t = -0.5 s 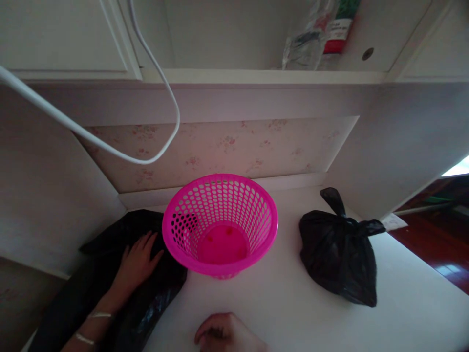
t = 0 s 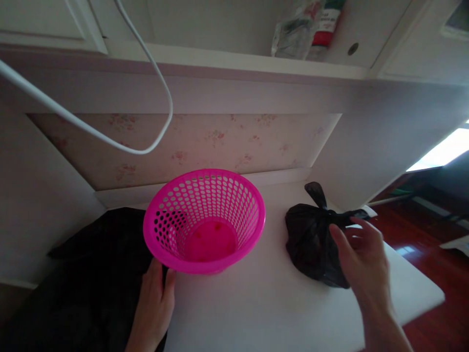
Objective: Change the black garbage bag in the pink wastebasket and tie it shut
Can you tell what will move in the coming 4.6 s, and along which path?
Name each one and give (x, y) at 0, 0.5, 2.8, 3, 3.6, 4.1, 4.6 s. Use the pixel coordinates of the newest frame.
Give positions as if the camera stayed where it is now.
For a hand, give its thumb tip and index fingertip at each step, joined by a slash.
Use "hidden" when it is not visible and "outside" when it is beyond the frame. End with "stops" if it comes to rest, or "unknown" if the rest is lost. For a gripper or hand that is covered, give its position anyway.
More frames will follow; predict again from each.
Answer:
black garbage bag with trash: (317, 242) (317, 242) (197, 198) (198, 207) (200, 232) stops
left hand: (170, 273)/(167, 257) (183, 297)/(184, 286) unknown

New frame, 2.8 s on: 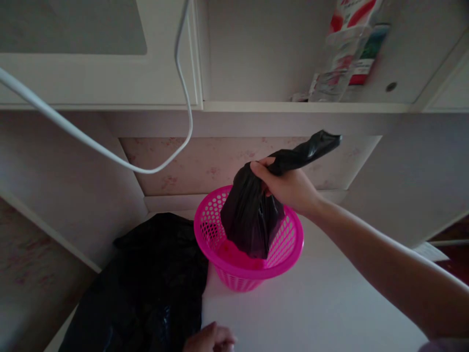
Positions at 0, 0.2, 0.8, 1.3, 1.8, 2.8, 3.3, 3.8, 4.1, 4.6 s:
black garbage bag with trash: (254, 210) (251, 218) (243, 241) (237, 242) (239, 239) (238, 228) (244, 229) (242, 230) (245, 255) (245, 247)
right hand: (250, 164)/(252, 177) (242, 185)/(249, 200) (242, 239)/(237, 228) (240, 225)/(235, 219) (259, 220)/(257, 220) (283, 198)/(284, 199) (272, 206)/(254, 196) (300, 229)/(306, 237) (309, 275)/(314, 286) (322, 253)/(327, 262)

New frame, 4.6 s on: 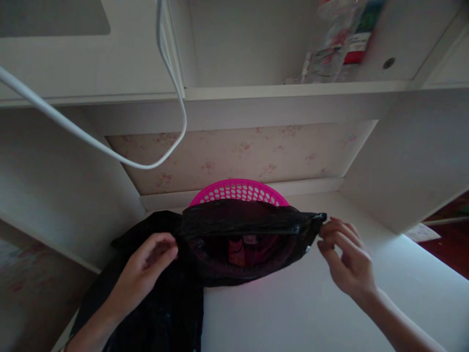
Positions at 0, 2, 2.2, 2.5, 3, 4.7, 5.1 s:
right hand: (317, 241)/(323, 249) (269, 213)/(265, 215) (282, 215)/(280, 212) (295, 257)/(292, 242) (278, 270)/(276, 266) (269, 267)/(269, 264) (284, 257)/(276, 254)

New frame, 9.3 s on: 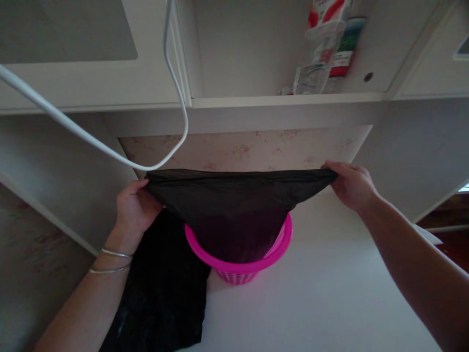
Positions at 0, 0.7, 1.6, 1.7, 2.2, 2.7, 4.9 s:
black garbage bag with trash: (237, 210) (237, 205) (231, 213) (231, 214) (228, 214) (229, 216) (257, 267)
left hand: (151, 179)/(155, 177) (203, 197)/(202, 186) (224, 173)/(224, 175) (234, 178)/(229, 171) (229, 171)/(222, 171) (230, 193)/(226, 176) (193, 240)/(202, 205)
right hand: (326, 161)/(324, 169) (275, 192)/(270, 186) (232, 182)/(229, 184) (230, 182)/(220, 184) (239, 227)/(227, 169) (229, 205)/(227, 204) (258, 274)/(240, 256)

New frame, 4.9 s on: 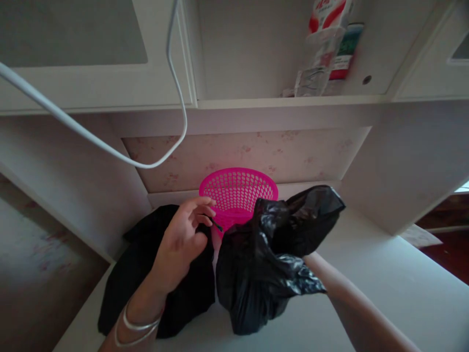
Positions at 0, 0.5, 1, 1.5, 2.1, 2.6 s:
black garbage bag with trash: (262, 262) (253, 266) (246, 261) (253, 273) (246, 258) (240, 259)
left hand: (201, 235)/(208, 203) (232, 213)/(232, 217) (167, 201)/(166, 203) (199, 227)/(182, 196) (161, 203)/(161, 206) (172, 214)/(172, 211)
right hand: (263, 268)/(245, 252) (254, 241)/(242, 228) (311, 232)/(307, 223) (319, 227)/(320, 215) (362, 208)/(354, 205) (316, 225)/(310, 210)

